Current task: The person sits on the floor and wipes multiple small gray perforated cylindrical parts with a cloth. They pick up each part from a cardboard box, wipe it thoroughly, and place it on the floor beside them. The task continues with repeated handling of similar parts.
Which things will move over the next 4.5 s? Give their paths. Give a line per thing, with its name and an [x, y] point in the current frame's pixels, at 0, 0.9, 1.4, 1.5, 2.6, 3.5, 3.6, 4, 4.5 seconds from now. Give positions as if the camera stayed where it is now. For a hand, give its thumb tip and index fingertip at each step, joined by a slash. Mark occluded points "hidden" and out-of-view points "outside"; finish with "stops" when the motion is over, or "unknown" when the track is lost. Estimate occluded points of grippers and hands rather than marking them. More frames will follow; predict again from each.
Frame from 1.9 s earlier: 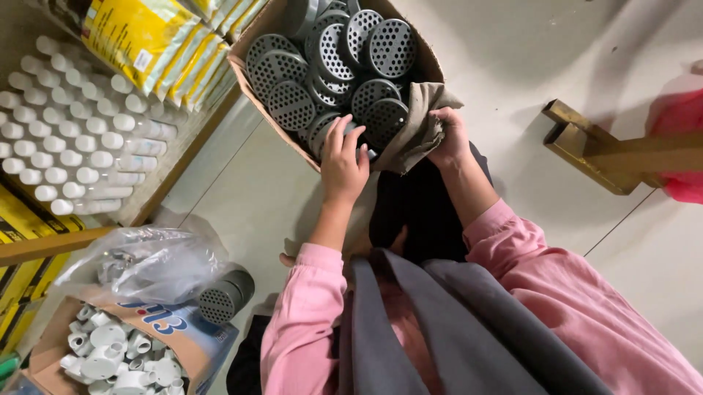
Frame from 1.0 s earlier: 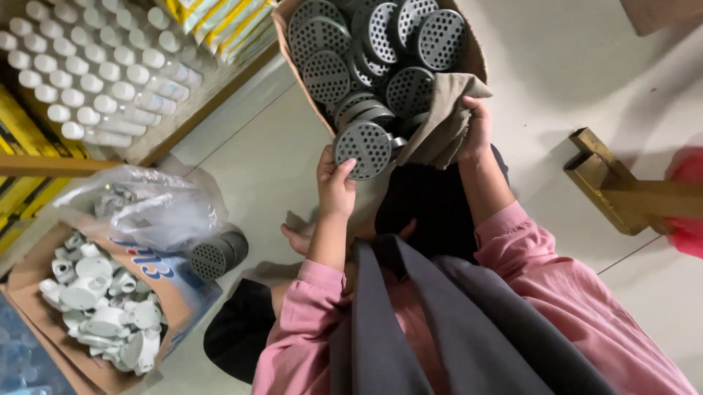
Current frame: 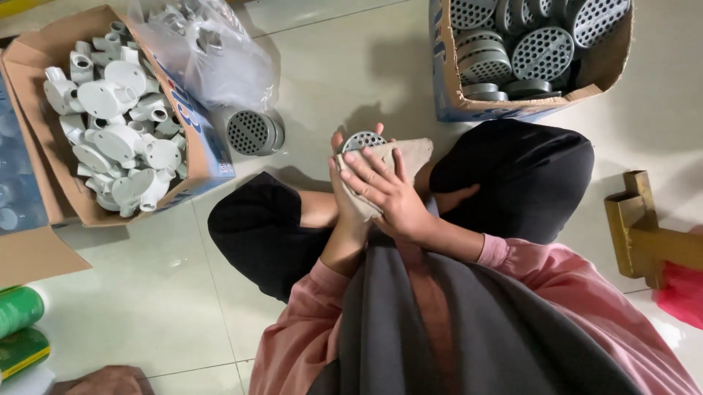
beige cloth: [393, 167] [402, 153] [410, 155] [431, 137] [393, 184] [409, 181] [383, 196] [381, 176] [405, 188]
gray perforated round part: [364, 153] [383, 176] [394, 174] [400, 167] [365, 157] [372, 177] [375, 176] [368, 176] [363, 181]
left hand: [343, 158]/[336, 131] [395, 189]/[396, 167] [382, 174]/[381, 177] [383, 177]/[379, 184] [347, 147]/[352, 129] [337, 158]/[340, 133] [341, 158]/[340, 132] [349, 161]/[344, 139] [333, 173]/[345, 139]
right hand: [362, 217]/[341, 171] [412, 159]/[383, 137] [408, 153]/[393, 136] [425, 144]/[410, 120] [399, 204]/[386, 174] [422, 183]/[401, 182] [383, 201]/[365, 199] [391, 176]/[374, 153] [417, 177]/[378, 166]

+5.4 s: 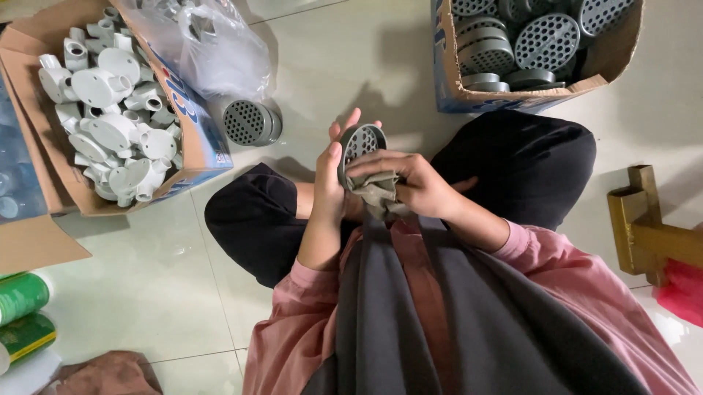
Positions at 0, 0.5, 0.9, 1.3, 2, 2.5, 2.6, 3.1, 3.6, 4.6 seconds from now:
beige cloth: [378, 191] [377, 168] [379, 185] [318, 157] [279, 135] [281, 136] [278, 137] [291, 146] [291, 147] [300, 157]
gray perforated round part: [361, 155] [363, 163] [337, 151] [267, 145] [241, 125] [241, 122] [240, 122] [236, 121] [240, 120] [243, 118]
left hand: [334, 144]/[355, 114] [337, 140]/[362, 123] [342, 152]/[323, 122] [288, 150]/[239, 115] [226, 132]/[209, 116] [239, 139]/[209, 111] [242, 140]/[208, 111] [262, 138]/[199, 107] [265, 134]/[197, 107] [250, 116]/[202, 114]
right hand: [388, 184]/[347, 178] [397, 157]/[360, 151] [369, 171]/[345, 163] [285, 147]/[287, 128] [256, 106]/[261, 102] [257, 106]/[268, 104] [254, 106]/[267, 104] [259, 127]/[253, 110] [260, 132]/[258, 104] [269, 150]/[268, 112]

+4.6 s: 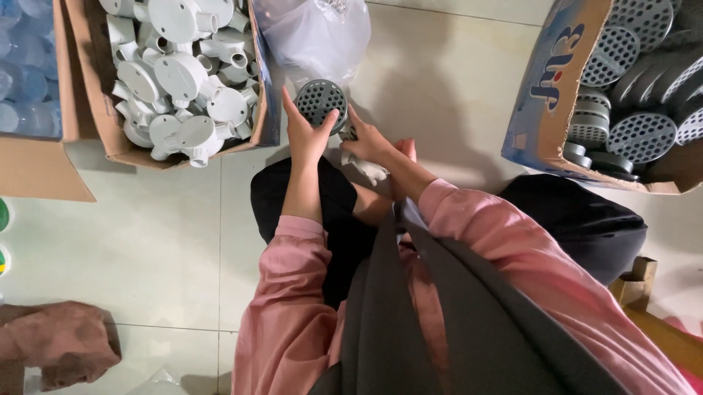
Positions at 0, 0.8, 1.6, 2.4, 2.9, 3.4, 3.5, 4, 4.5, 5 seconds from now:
beige cloth: [364, 162] [440, 180] [663, 180] outside [627, 203] [551, 215] [594, 230] [496, 229] [461, 210] [515, 225]
gray perforated round part: [641, 136] [641, 136] [641, 136] [669, 133] [559, 180] [478, 202] [469, 193] [453, 185] [459, 205] [476, 230]
left hand: [334, 107]/[279, 86] [308, 98]/[280, 90] [630, 153]/[658, 138] [653, 163]/outside [566, 212]/[605, 156] [496, 237]/[497, 165] [489, 213]/[471, 155] [439, 184]/[451, 159] [459, 218]/[458, 164] [470, 210]/[471, 179]
right hand: [336, 147]/[344, 104] [442, 147]/[428, 133] outside/[693, 183] outside [688, 189]/[676, 162] [606, 199]/[581, 186] [668, 220]/[638, 196] [471, 266]/[467, 217] [469, 232]/[470, 204] [516, 261]/[509, 214]

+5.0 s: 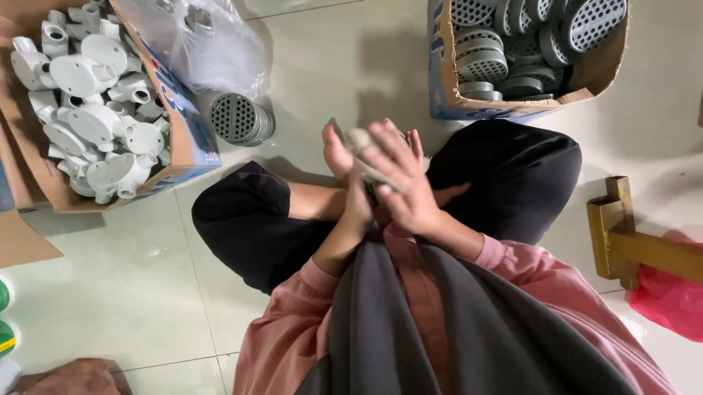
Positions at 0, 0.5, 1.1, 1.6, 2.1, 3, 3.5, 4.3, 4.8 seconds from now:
beige cloth: [371, 157] [400, 145] [393, 131] [414, 146] [416, 157] [421, 162] [403, 128] [363, 140] [397, 137]
gray perforated round part: [376, 181] [391, 177] [402, 169] [401, 169] [379, 159] [353, 164] [399, 158] [367, 162] [374, 153]
left hand: [353, 161]/[347, 133] [390, 180]/[398, 153] [430, 196]/[400, 137] [424, 202]/[397, 148] [351, 153]/[353, 137] [310, 145]/[333, 120] [393, 178]/[405, 176] [344, 161]/[338, 125] [343, 163]/[324, 130]
right hand: [384, 190]/[363, 148] [412, 149]/[391, 143] [407, 131]/[400, 141] [407, 137]/[392, 129] [428, 160]/[407, 130] [438, 149]/[414, 150] [424, 126]/[394, 121] [371, 162]/[356, 121] [404, 154]/[398, 120]

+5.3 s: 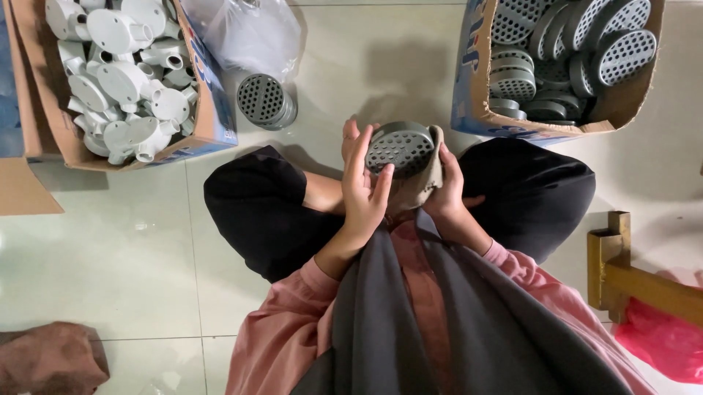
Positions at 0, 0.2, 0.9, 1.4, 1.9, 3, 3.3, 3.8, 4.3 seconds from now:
beige cloth: [421, 181] [423, 194] [398, 201] [387, 170] [367, 183] [291, 114] [298, 116] stops
gray perforated round part: [399, 150] [420, 166] [377, 160] [374, 174] [284, 134] [253, 100] [258, 100] stops
left hand: [390, 162]/[365, 124] [409, 179]/[395, 149] [389, 186]/[361, 124] [362, 174]/[353, 126] [314, 149]/[264, 102] [271, 123]/[229, 95] [272, 124]/[231, 95] [267, 113]/[229, 92] [232, 98]/[237, 92]
right hand: [446, 147]/[428, 136] [452, 155]/[437, 161] [396, 203]/[377, 185] [387, 151]/[375, 146] [324, 149]/[328, 146] [265, 89]/[262, 80] [273, 92]/[267, 80] [273, 89]/[274, 77] [268, 90]/[270, 77]

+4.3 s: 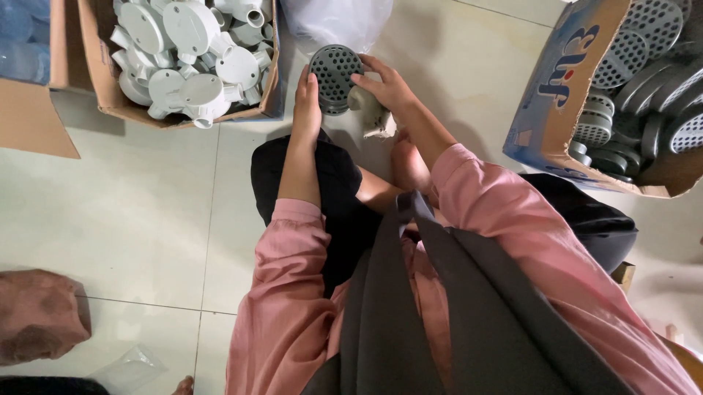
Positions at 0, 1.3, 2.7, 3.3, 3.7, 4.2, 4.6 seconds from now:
beige cloth: [371, 111] [373, 119] [381, 140] [370, 138] [373, 131] stops
right hand: [353, 74]/[353, 57] [346, 96]/[351, 49] [348, 123]/[360, 68] [338, 115]/[353, 69] [346, 105]/[351, 66] [348, 115]/[354, 68] [347, 112]/[354, 70]

